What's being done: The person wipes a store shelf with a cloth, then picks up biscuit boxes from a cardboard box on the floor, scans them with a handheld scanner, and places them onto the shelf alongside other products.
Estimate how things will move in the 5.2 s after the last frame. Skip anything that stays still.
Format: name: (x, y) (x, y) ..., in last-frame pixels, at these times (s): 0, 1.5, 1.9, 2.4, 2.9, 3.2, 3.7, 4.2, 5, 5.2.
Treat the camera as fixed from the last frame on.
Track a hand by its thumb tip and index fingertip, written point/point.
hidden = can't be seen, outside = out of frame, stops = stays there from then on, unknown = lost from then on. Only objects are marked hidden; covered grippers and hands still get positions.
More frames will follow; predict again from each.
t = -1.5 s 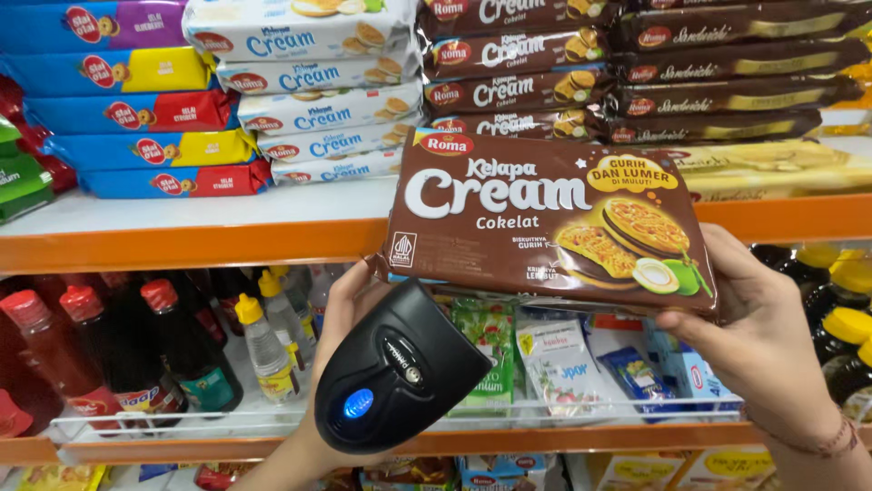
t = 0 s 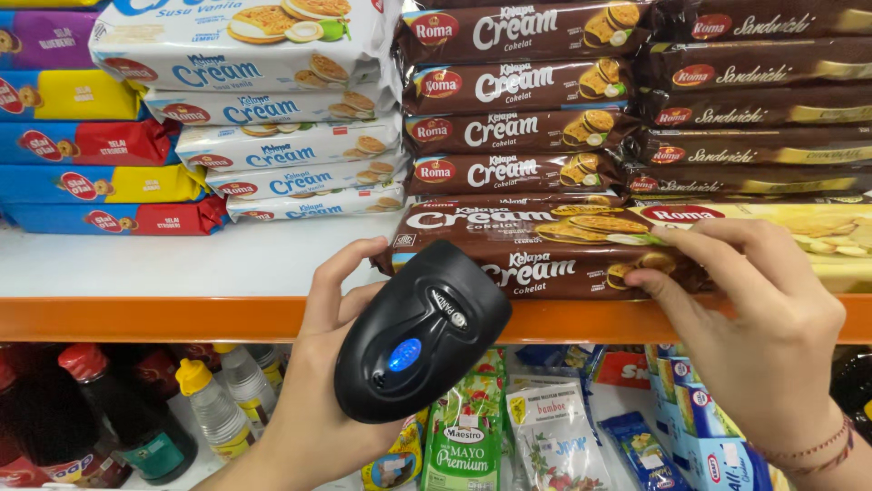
brown Roma Kelapa Cream biscuit pack: (534, 248) (530, 240) (531, 239) (550, 216) (550, 216) (550, 216) hidden hidden hidden hidden
black handheld barcode scanner: (420, 334) (499, 361) (501, 363) (494, 389) outside outside outside outside outside outside
left hand: (417, 389)/(435, 333) (483, 386)/(456, 286) (477, 380)/(454, 284) (494, 424)/(464, 327) outside outside outside outside outside outside
right hand: (643, 272)/(666, 232) (636, 298)/(605, 263) (636, 322)/(611, 267) (628, 317)/(615, 284) (775, 490)/(795, 478) outside outside outside outside outside

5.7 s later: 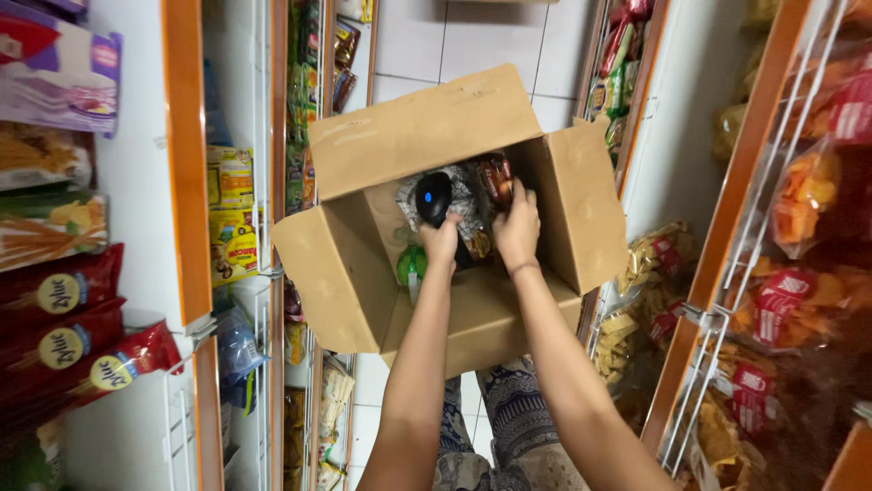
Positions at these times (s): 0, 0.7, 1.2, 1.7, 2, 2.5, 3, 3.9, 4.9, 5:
black handheld barcode scanner: (433, 199) (373, 318) (426, 384) (431, 403) (428, 426) (414, 224) (446, 218) hidden hidden hidden
Roma Sandwichi chocolate biscuit pack: (499, 185) (468, 257) (520, 249) (530, 248) (515, 270) (520, 224) (566, 265) (314, 459) hidden hidden
left hand: (457, 216)/(445, 207) (413, 386)/(408, 296) (433, 447)/(426, 386) (416, 466)/(416, 408) outside/(404, 427) (432, 254)/(420, 239) (439, 241)/(426, 222) (246, 476)/(206, 411) unknown
right hand: (505, 214)/(517, 174) (470, 301)/(508, 190) (592, 229)/(477, 193) (621, 200)/(457, 197) (589, 210)/(438, 205) (552, 202)/(514, 204) (592, 245)/(568, 248) outside/(626, 294) unknown

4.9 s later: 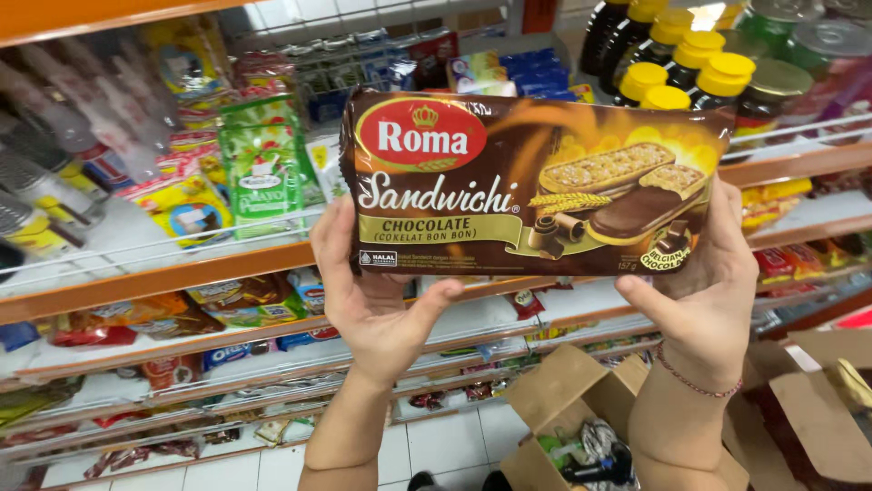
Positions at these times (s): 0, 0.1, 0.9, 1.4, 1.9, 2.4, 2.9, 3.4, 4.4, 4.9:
Roma Sandwichi chocolate biscuit pack: (534, 187) (502, 164) outside outside outside outside outside outside hidden hidden
left hand: (453, 283)/(350, 207) (414, 270)/(303, 186) outside outside outside outside outside outside (728, 341)/(747, 322) (710, 445)/(720, 431)
right hand: (615, 278)/(690, 166) (589, 260)/(667, 130) outside outside outside outside outside outside (815, 374)/(838, 372) (769, 481)/(778, 480)

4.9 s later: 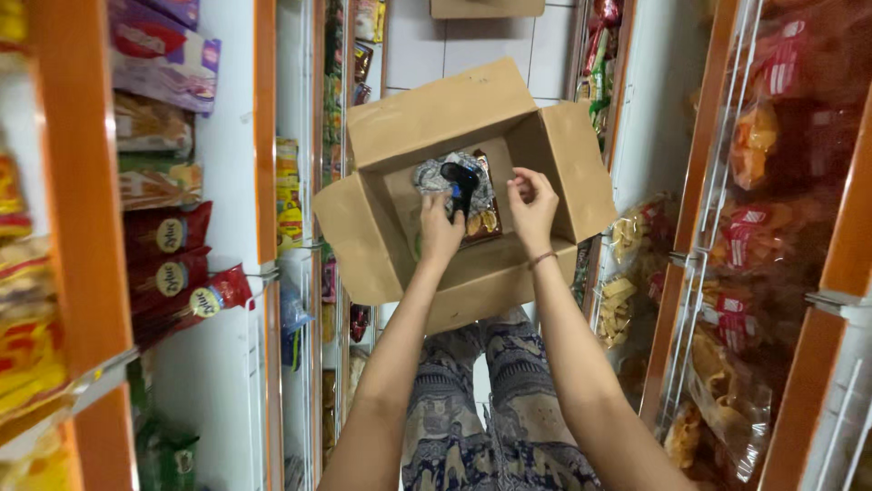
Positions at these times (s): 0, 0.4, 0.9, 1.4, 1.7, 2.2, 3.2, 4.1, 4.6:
black handheld barcode scanner: (461, 184) (473, 163) (456, 178) (444, 184) (455, 185) hidden hidden hidden hidden
brown Roma Kelapa Cream biscuit pack: (484, 205) (484, 205) (505, 165) (498, 157) (501, 145) (507, 185) hidden hidden hidden
left hand: (459, 210)/(450, 189) (502, 183)/(502, 166) (493, 174)/(490, 163) (471, 168)/(467, 159) (476, 183)/(459, 154) (474, 197)/(455, 165) outside unknown
right hand: (511, 181)/(515, 172) (513, 180)/(521, 173) (499, 194)/(505, 188) (500, 186)/(508, 169) (507, 181)/(516, 157) (538, 175)/(560, 152) outside/(427, 411) unknown

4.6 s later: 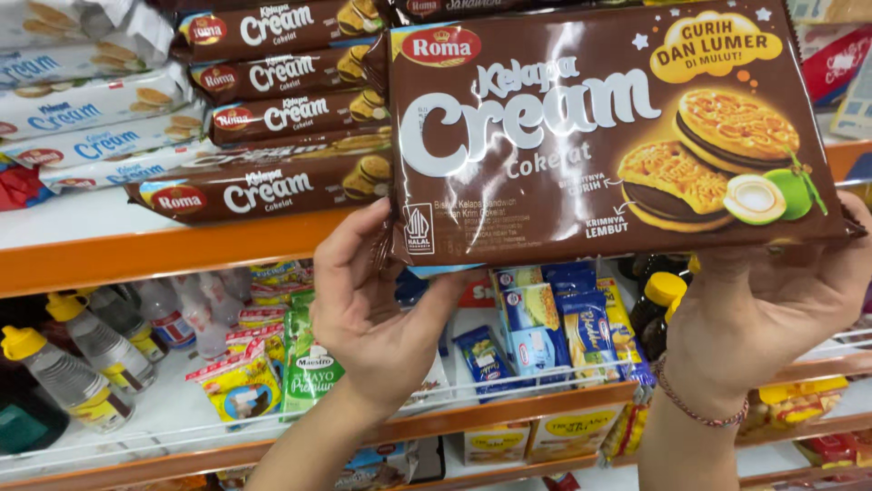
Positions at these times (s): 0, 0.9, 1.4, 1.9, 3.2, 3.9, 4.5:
brown Roma Kelapa Cream biscuit pack: (606, 136) (560, 61) (287, 95) (250, 108) (265, 123) (258, 132) hidden
left hand: (459, 272)/(380, 213) (431, 181)/(377, 118) (191, 205)/(101, 149) (170, 187)/(81, 132) (187, 175)/(157, 160) (310, 327)/(284, 291) outside/(554, 456)
right hand: (730, 240)/(801, 199) (649, 137)/(710, 113) (425, 168)/(469, 128) (396, 145)/(429, 112) (413, 161)/(403, 141) (431, 277)/(430, 258) (619, 468)/(642, 469)

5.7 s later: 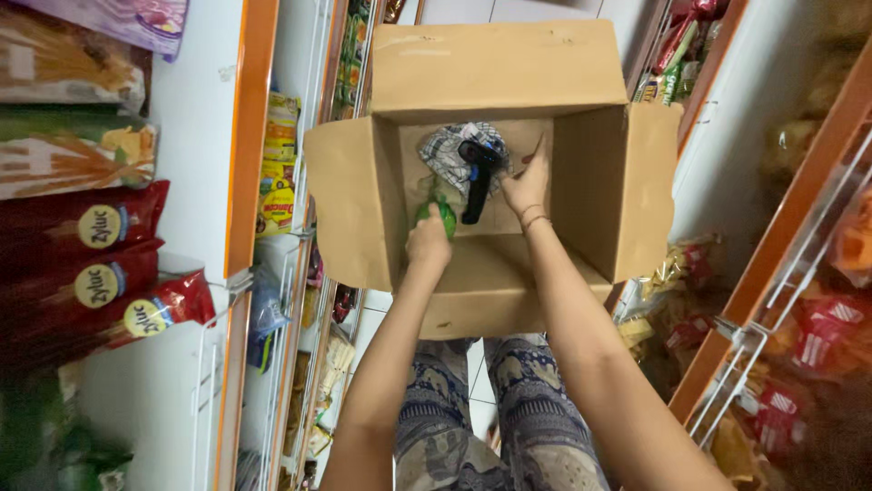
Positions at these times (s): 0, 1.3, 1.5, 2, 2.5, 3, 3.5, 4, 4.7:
black handheld barcode scanner: (478, 169) (515, 134) (550, 148) (607, 156) (597, 169) (567, 183) (484, 271) (378, 403) outside
white checked cloth: (450, 150) (469, 135) (490, 161) (529, 167) (535, 165) (507, 184) (428, 297) (322, 457) outside
light green cloth: hidden (492, 182) (517, 218) (516, 242) (513, 223) (491, 240) (443, 345) outside outside
green spray bottle: (436, 214) (438, 179) (434, 180) (443, 182) hidden hidden hidden hidden hidden
open cardboard box: (493, 180) (493, 180) (493, 180) (493, 180) (511, 166) (527, 180) (470, 287) (348, 460) outside
left hand: (441, 240)/(432, 202) (443, 197)/(434, 182) (438, 194)/(428, 174) (451, 226)/(462, 188) (406, 190)/(384, 170) (422, 221)/(418, 211) (382, 383)/(359, 367) outside outside
right hand: (501, 170)/(548, 133) (504, 170)/(502, 159) (536, 197)/(525, 165) (539, 195)/(526, 164) (545, 217)/(534, 179) (521, 234)/(509, 198) (467, 330)/(442, 296) (378, 476)/(339, 436) outside

